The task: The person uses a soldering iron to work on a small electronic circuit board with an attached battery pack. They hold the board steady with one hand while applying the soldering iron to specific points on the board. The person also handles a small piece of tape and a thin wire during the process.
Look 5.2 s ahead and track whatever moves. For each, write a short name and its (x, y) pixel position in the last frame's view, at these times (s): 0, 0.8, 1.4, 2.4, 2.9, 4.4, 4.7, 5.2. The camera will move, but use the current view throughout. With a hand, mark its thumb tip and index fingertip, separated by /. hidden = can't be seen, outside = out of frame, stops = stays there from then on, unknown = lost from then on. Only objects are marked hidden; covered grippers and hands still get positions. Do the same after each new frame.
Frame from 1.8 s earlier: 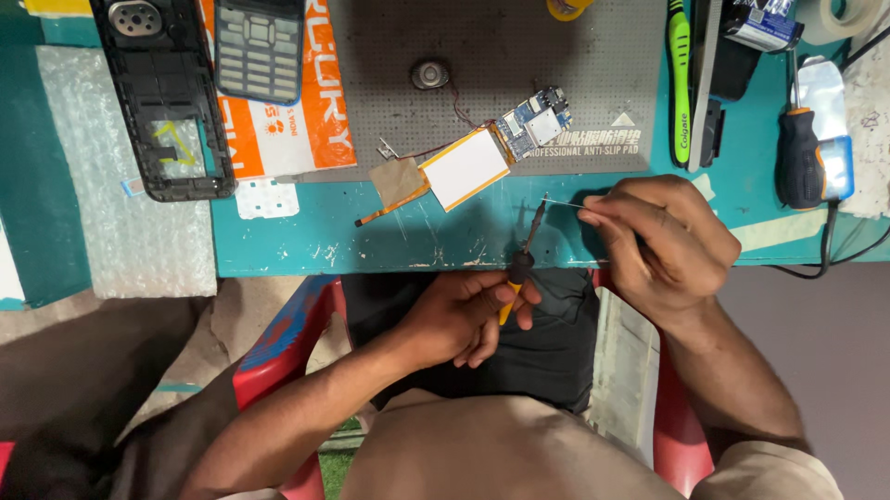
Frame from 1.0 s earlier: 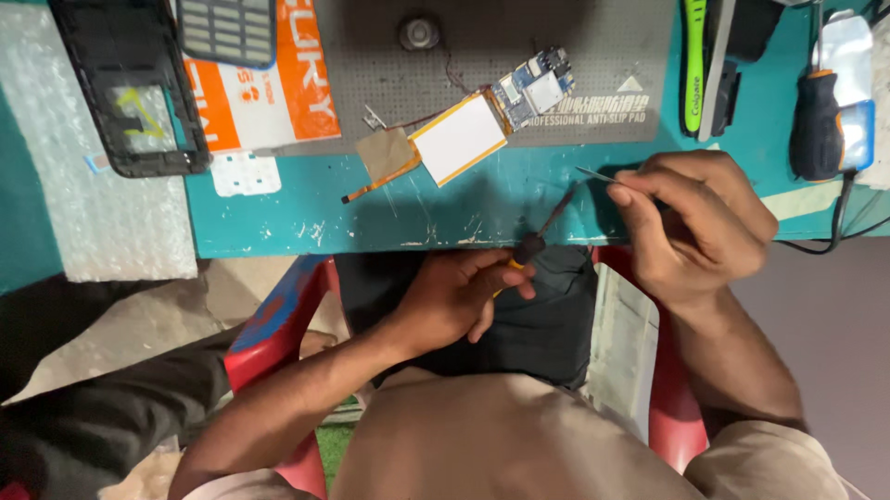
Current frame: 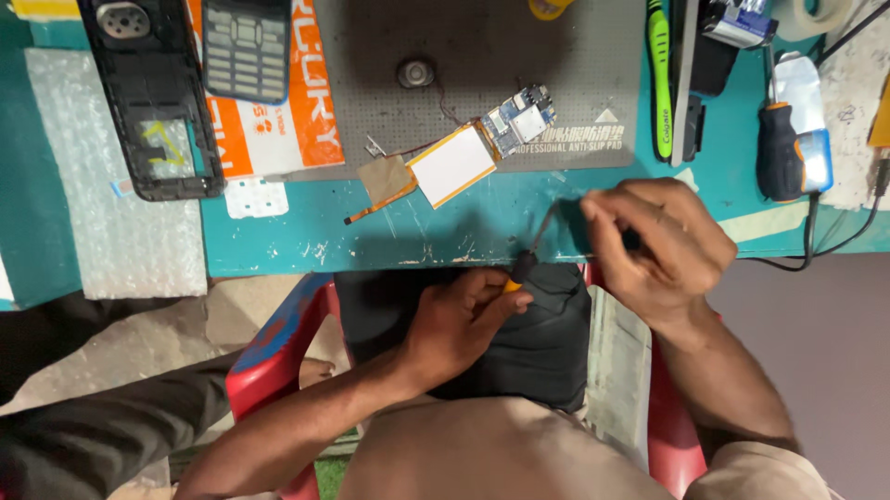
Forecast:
thin metal blade: (576, 200) (586, 191) (575, 169) (571, 176) (566, 193) (575, 222) (580, 225) (581, 205)
left hand: (520, 299)/(506, 284) (524, 301)/(503, 278) (508, 291)/(512, 285) (505, 288)/(515, 288) (505, 286)/(513, 291) (524, 303)/(503, 281) stops

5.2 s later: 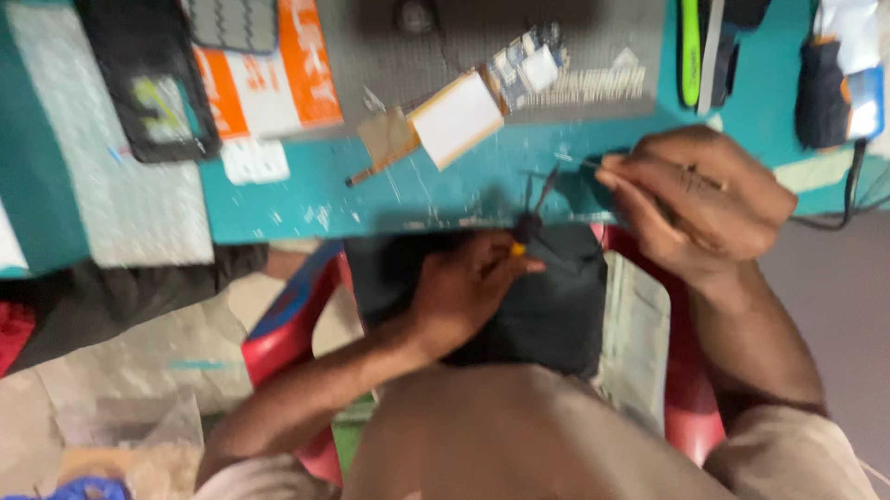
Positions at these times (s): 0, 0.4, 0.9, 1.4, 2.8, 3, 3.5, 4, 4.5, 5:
thin metal blade: (587, 162) (575, 172) (573, 174) (553, 166) (557, 154) (573, 133) (566, 146) (584, 168) (593, 167) (585, 146)
left hand: (528, 266)/(512, 245) (512, 261)/(517, 255) (506, 261)/(522, 260) (499, 274)/(529, 269) (489, 279)/(525, 271) (495, 271)/(524, 272) (487, 277)/(524, 271) (498, 270)/(523, 270) stops
right hand: (601, 165)/(621, 158) (591, 168)/(609, 160) (587, 179)/(605, 166) (565, 195)/(574, 170) (570, 182)/(577, 158) (585, 151)/(590, 148) (582, 151)/(583, 148) (602, 158)/(609, 152) stops

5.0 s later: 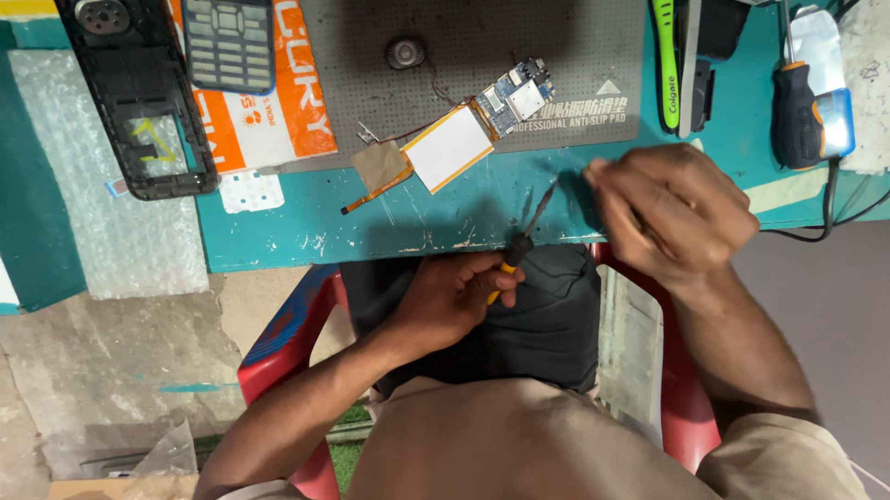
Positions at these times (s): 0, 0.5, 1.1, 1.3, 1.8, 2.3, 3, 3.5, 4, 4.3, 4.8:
thin metal blade: (578, 162) (599, 179) (592, 162) (596, 203) (574, 190) (592, 184) (594, 168) (571, 192) (577, 175) stops
left hand: (498, 276)/(516, 277) (510, 278)/(516, 273) (528, 285)/(512, 265) (528, 285)/(509, 265) (529, 285)/(502, 262) (526, 283)/(504, 264) (513, 280)/(514, 270) (508, 279)/(522, 283) (503, 278)/(516, 281) stops
right hand: (599, 171)/(609, 169) (612, 179)/(625, 173) (609, 176)/(622, 173) (611, 195)/(622, 190) (597, 186)/(614, 194) (603, 178)/(616, 183) (610, 168)/(627, 164) (586, 187)/(601, 179) (594, 182)/(599, 173) (584, 186)/(593, 180) (585, 184)/(596, 180)

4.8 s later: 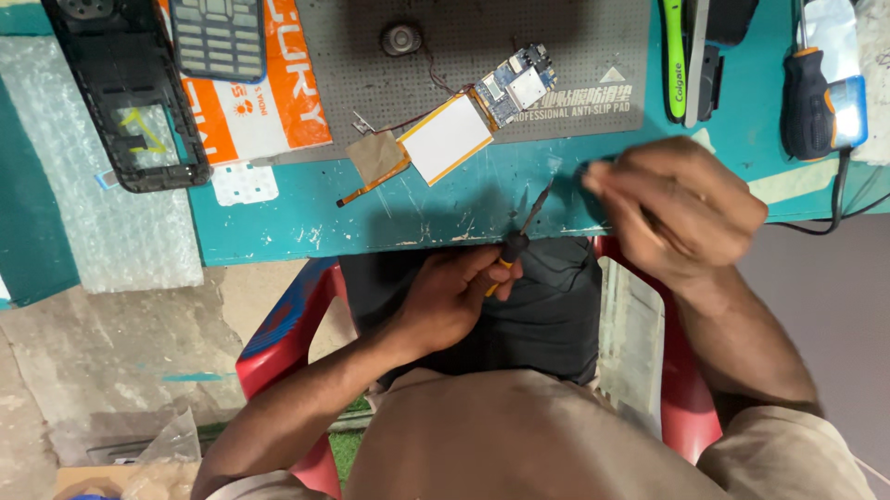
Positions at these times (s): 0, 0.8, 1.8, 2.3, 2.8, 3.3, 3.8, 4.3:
yellow and black soldering iron: (515, 247) (515, 245) (524, 246) (519, 243) (522, 267) (518, 289) stops
thin metal blade: (574, 168) (589, 152) (595, 150) (624, 128) (595, 230) (554, 235) (553, 226) (574, 197)
left hand: (500, 269)/(513, 274) (504, 267)/(511, 273) (520, 276)/(510, 266) (520, 275)/(506, 270) (529, 307)/(514, 299) (523, 315)/(508, 315) (523, 319)/(513, 315) (524, 310)/(508, 314)
right hand: (589, 176)/(600, 172) (598, 163)/(614, 159) (606, 168)/(622, 165) (654, 146)/(663, 145) (616, 226)/(633, 221) (576, 230)/(581, 229) (581, 220)/(583, 219) (605, 207)/(608, 203)

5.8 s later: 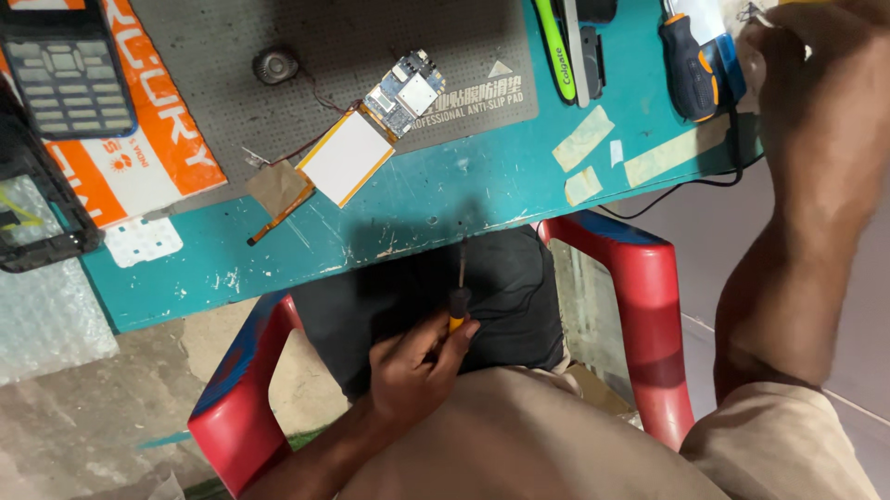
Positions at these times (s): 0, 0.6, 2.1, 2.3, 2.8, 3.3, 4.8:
yellow and black soldering iron: (459, 303) (478, 305) (565, 158) (543, 102) (490, 23) (486, 18) (486, 9)
left hand: (470, 328)/(458, 311) (513, 377)/(477, 338) (346, 206)/(345, 170) (348, 215)/(348, 174) (343, 211)/(345, 170) stops
right hand: (786, 73)/(784, 63) (488, 291)/(462, 311) (564, 175)/(585, 145) (543, 118)/(562, 86) (495, 56)/(499, 19) (490, 46)/(491, 11) (488, 37)/(494, 0)

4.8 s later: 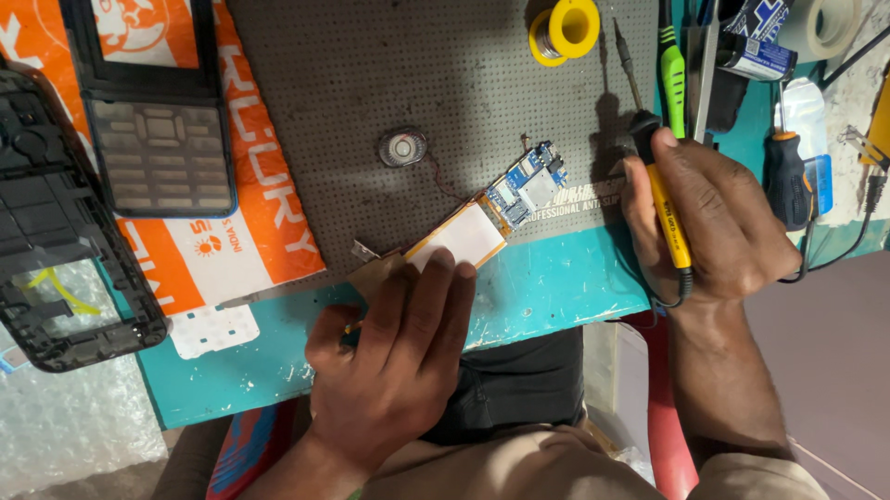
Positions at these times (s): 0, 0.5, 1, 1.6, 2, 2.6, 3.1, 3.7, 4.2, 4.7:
yellow and black soldering iron: (645, 132) (647, 129) (694, 153) (606, 295) (595, 305) (608, 305) (608, 300) (603, 292) stops
left hand: (445, 312)/(455, 265) (446, 310)/(457, 266) (449, 309)/(459, 272) (447, 306)/(454, 258) (433, 279)/(437, 246) (427, 267)/(430, 233) (432, 275)/(433, 241) (432, 275)/(430, 245) stops
right hand: (634, 154)/(665, 132) (635, 154)/(667, 130) (687, 182)/(722, 157) (610, 306)/(625, 296) (601, 308)/(616, 295) (603, 315)/(641, 302) (602, 309)/(636, 296) (598, 300)/(626, 293) stops

